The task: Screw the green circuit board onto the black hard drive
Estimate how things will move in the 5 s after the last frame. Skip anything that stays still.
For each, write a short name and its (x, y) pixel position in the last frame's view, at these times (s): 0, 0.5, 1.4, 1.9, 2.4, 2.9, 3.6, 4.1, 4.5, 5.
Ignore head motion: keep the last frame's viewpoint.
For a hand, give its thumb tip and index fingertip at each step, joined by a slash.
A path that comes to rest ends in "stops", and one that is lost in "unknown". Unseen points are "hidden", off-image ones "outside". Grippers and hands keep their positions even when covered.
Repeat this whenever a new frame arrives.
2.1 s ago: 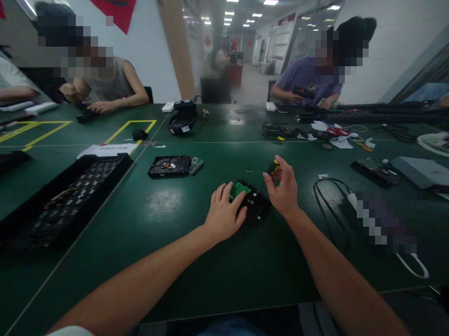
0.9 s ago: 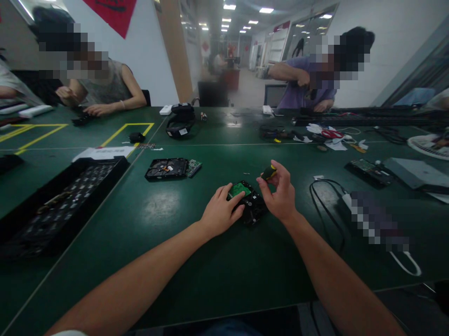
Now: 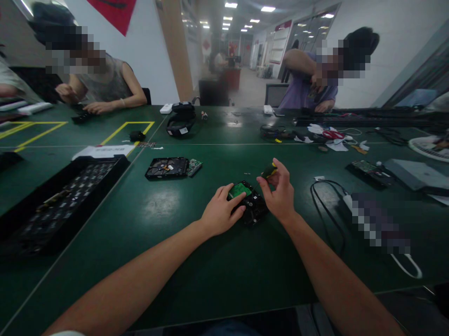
black hard drive with green circuit board: (248, 203) (248, 202) (253, 208) (254, 208) (250, 203) (248, 204) (254, 208) stops
left hand: (244, 207)/(246, 193) (244, 207)/(246, 192) (250, 214)/(251, 198) (257, 234)/(252, 197) (256, 228)/(247, 191) (254, 229)/(246, 192) (255, 223)/(249, 197) stops

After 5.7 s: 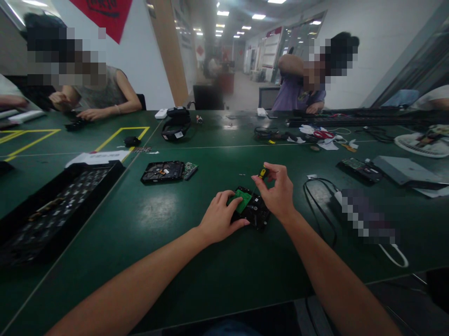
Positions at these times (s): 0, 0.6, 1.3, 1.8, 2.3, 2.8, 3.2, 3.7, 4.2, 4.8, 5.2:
black hard drive with green circuit board: (249, 207) (250, 208) (250, 208) (249, 207) (250, 208) (248, 207) (247, 204) (243, 201) (241, 202) (246, 201) (240, 195)
black and yellow screwdriver: (262, 174) (264, 173) (264, 174) (263, 176) (262, 175) (259, 172) (257, 170) (254, 169) (247, 167) (242, 168) (238, 166)
left hand: (249, 222)/(243, 198) (249, 221)/(243, 198) (248, 222)/(244, 198) (249, 222)/(244, 198) (248, 222)/(244, 198) (251, 220)/(243, 200) (243, 217)/(241, 191) (253, 214)/(239, 189) (245, 170)/(250, 151) (248, 169)/(254, 156) (241, 163)/(249, 153)
right hand: (256, 178)/(265, 164) (256, 178)/(267, 164) (257, 179)/(265, 164) (254, 180)/(261, 164) (257, 180)/(261, 163) (257, 179)/(262, 161) (256, 178)/(260, 159) (253, 176)/(257, 157) (247, 178)/(254, 157) (251, 194)/(265, 182) (246, 190)/(254, 173)

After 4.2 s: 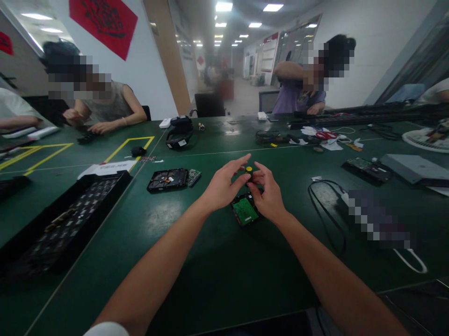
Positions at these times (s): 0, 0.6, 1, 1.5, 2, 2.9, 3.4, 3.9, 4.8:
black hard drive with green circuit board: (245, 207) (250, 206) (244, 200) stops
black and yellow screwdriver: (249, 173) (244, 173) (240, 172) (225, 168) (230, 175) (233, 171) (234, 177) (236, 179) (235, 174)
left hand: (247, 175)/(251, 156) (249, 174)/(255, 161) (243, 169)/(250, 158) (238, 167)/(237, 164) (235, 166)/(237, 165) (243, 171)/(240, 171) (238, 163)/(243, 170) (241, 170)/(241, 170) (244, 174)/(243, 174)
right hand: (250, 183)/(255, 162) (254, 198)/(269, 186) (250, 195)/(257, 177) (246, 198)/(250, 179) (249, 200)/(248, 180) (249, 200)/(247, 185) (252, 193)/(253, 184) (251, 200)/(252, 186) (251, 198)/(251, 186)

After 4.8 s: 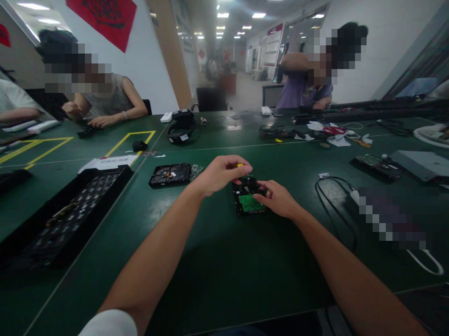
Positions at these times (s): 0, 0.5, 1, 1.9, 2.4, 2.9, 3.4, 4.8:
left hand: (251, 169)/(250, 169) (243, 159)/(249, 163) (249, 165)/(246, 166) (248, 164)/(245, 164) (243, 160)/(249, 162) (248, 163)/(249, 163) stops
right hand: (256, 195)/(256, 183) (257, 194)/(256, 183) (257, 194)/(256, 183) (257, 195)/(256, 183) (257, 195)/(256, 184) (258, 195)/(256, 184) (257, 195)/(256, 183) (255, 218)/(253, 198)

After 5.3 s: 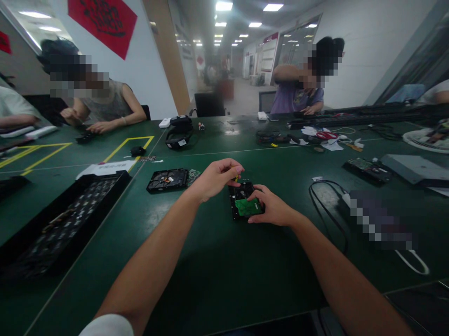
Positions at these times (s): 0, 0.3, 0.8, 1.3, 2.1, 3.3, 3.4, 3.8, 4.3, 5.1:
left hand: (244, 168)/(243, 172) (244, 169)/(244, 172) (245, 166)/(246, 170) (241, 170)/(244, 171) (240, 167)/(244, 167) (238, 169)/(243, 164) (240, 169)/(245, 166) (241, 169)/(245, 169) (247, 175)/(238, 174) (242, 178)/(241, 174)
right hand: (251, 222)/(249, 202) (251, 222)/(249, 202) (252, 221)/(249, 202) (250, 220)/(249, 203) (252, 207)/(249, 202) (250, 201)/(250, 185) stops

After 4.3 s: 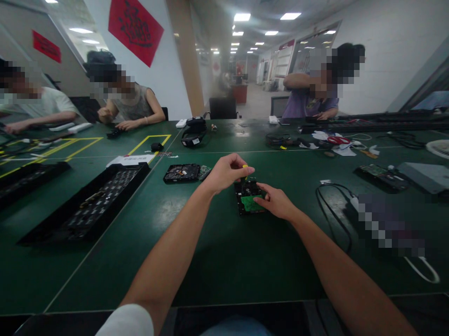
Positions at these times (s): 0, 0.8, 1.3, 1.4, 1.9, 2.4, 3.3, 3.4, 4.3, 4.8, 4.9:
left hand: (254, 169)/(246, 168) (250, 171)/(250, 168) (247, 167)/(250, 166) (249, 168)/(249, 169) (246, 164)/(247, 169) (249, 166)/(246, 166) (246, 160)/(248, 166) (248, 162)/(249, 166) (249, 164)/(246, 166) stops

